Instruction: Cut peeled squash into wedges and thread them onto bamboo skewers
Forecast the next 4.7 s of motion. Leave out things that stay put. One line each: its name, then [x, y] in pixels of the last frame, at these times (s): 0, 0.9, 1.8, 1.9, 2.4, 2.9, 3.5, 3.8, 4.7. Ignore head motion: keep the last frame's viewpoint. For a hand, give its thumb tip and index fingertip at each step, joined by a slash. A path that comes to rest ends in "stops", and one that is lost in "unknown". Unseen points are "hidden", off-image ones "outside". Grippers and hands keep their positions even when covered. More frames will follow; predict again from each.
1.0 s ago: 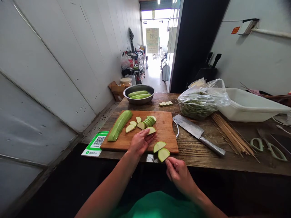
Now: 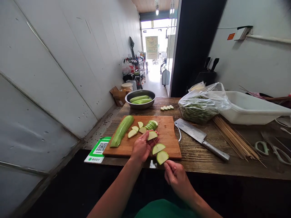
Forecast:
bamboo skewer with squash slices: [161, 153] [161, 148] [165, 135] [161, 135] [160, 133] [166, 131] [169, 128] [167, 130] [167, 136]
half-moon squash slice: [152, 136] [156, 133] [162, 122] [157, 122] [155, 121] [163, 118] [166, 113] [163, 115] [160, 119]
left hand: [148, 132]/[152, 132] [154, 131]/[156, 130] [163, 136]/[163, 135] [162, 136]/[161, 135] [161, 132]/[163, 132] [166, 131]/[168, 131] [167, 127]/[170, 128] [165, 120]/[166, 121] [157, 115]/[158, 117]
right hand: [164, 164]/[167, 175] [164, 158]/[167, 169] [166, 146]/[164, 157] [165, 147]/[163, 157] [164, 150]/[159, 157] [168, 148]/[163, 155] [170, 141]/[165, 146] [170, 144]/[164, 149] [170, 148]/[166, 154]

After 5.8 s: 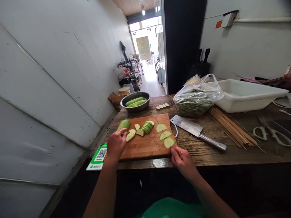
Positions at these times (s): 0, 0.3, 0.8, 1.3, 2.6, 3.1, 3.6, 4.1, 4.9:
bamboo skewer with squash slices: [167, 139] [166, 141] [160, 151] [159, 156] [159, 159] [158, 157] stops
half-moon squash slice: [161, 128] [159, 130] [150, 140] [148, 146] [149, 148] [149, 145] [150, 144] stops
half-moon squash slice: [130, 137] [131, 136] [133, 136] [138, 135] [140, 136] [143, 136] [146, 133] [147, 133] [148, 135]
left hand: [129, 133]/[129, 130] [131, 139]/[129, 136] [133, 134]/[133, 132] [137, 132]/[139, 132] [141, 133]/[142, 134] [145, 132]/[146, 133] [144, 130]/[147, 129] [144, 129]/[147, 127] [146, 130]/[149, 128]
right hand: [171, 149]/[168, 156] [169, 151]/[168, 158] [167, 162]/[165, 170] [166, 167]/[164, 175] [165, 171]/[164, 179] [163, 171]/[161, 178] [160, 172]/[159, 179] stops

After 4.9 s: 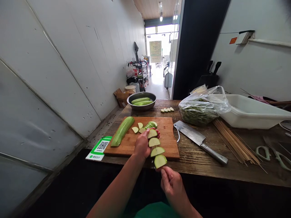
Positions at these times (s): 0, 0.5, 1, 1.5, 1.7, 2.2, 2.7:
bamboo skewer with squash slices: [159, 156] [160, 154] [159, 154] [161, 147] [162, 147] [163, 147] [164, 146]
half-moon squash slice: [154, 142] [154, 140] [154, 140] [158, 134] stops
half-moon squash slice: [152, 134] [152, 132] [152, 132] [154, 127] [155, 127] [156, 126] [157, 125]
left hand: [151, 129]/[154, 127] [149, 126]/[154, 126] [153, 130]/[154, 129] [158, 130]/[160, 131] [159, 129]/[161, 130] [160, 130]/[162, 130] [153, 125]/[157, 126]
right hand: [161, 170]/[158, 178] [162, 167]/[162, 177] [162, 167]/[158, 173] [164, 159]/[161, 168] [164, 159]/[161, 167] [165, 158]/[162, 167] [167, 157]/[163, 163]

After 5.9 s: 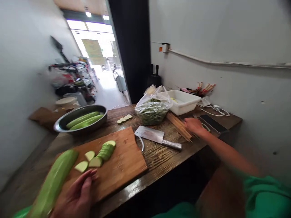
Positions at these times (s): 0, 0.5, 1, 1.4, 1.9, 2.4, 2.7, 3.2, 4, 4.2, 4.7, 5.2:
thin bamboo skewer: hidden hidden [181, 130] [130, 180] [130, 182] [131, 182] [131, 182] [129, 183] [137, 205] [137, 204] stops
half-moon squash slice: [95, 162] [98, 166] [99, 170] [109, 164] [109, 164] [111, 164] [113, 164] [113, 163] [120, 164] [121, 164] stops
left hand: [92, 176]/[93, 170] [95, 176]/[96, 158] [100, 172]/[100, 167] [102, 167]/[103, 165] [103, 166]/[103, 164] [106, 166]/[107, 163] [107, 166]/[108, 164] [108, 165]/[109, 163] [112, 164]/[118, 160] [114, 163]/[119, 159] [117, 163]/[121, 160] [118, 163]/[123, 160]

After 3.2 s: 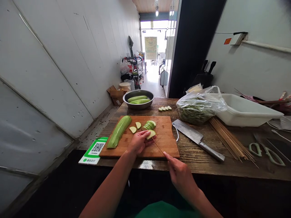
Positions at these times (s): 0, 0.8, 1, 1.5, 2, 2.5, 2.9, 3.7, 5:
thin bamboo skewer: [164, 153] [168, 171] [168, 170] [168, 170] [168, 169] [167, 168] [169, 167] [169, 162] [167, 159]
half-moon squash slice: [151, 134] [157, 137] [158, 137] [159, 138] [160, 138] [160, 139] [159, 137] [163, 138] [159, 139]
half-moon squash slice: hidden [146, 129] [146, 129] [146, 129] [146, 129] [146, 129] [146, 129] [146, 129] [156, 138]
left hand: [151, 133]/[151, 132] [155, 133]/[159, 133] [156, 133]/[160, 133] [158, 134]/[161, 134] [159, 135]/[162, 135] [160, 134]/[163, 135] [157, 134]/[160, 135] [149, 131]/[149, 125] [154, 129]/[159, 131]
right hand: [169, 164]/[162, 153] [159, 148]/[154, 147] [159, 147]/[154, 149] [159, 145]/[155, 150] [160, 145]/[157, 151] [161, 142]/[157, 149] [161, 147]/[157, 153] [164, 144]/[160, 149] [162, 149]/[158, 151]

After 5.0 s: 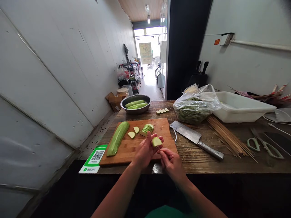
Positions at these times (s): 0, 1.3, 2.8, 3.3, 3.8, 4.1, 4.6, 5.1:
thin bamboo skewer: [165, 162] [163, 162] [166, 160] [164, 158] [161, 160] [161, 160] [162, 158] [161, 155]
half-moon squash slice: [156, 142] [160, 155] [162, 153] [160, 150] [157, 152] [157, 152] [158, 150] [157, 148]
half-moon squash slice: [153, 141] [147, 135] [150, 137] stops
left hand: [151, 133]/[157, 135] [145, 135]/[145, 133] [148, 137]/[149, 135] [148, 136]/[149, 134] [146, 135]/[150, 134] [147, 136]/[149, 134] [149, 136]/[150, 134] [143, 135]/[150, 133]
right hand: [160, 152]/[157, 155] [166, 166]/[162, 166] [167, 163]/[163, 163] [165, 160]/[162, 162] [162, 162]/[159, 165] [161, 162]/[159, 165] [162, 160]/[159, 164] [161, 157]/[157, 157]

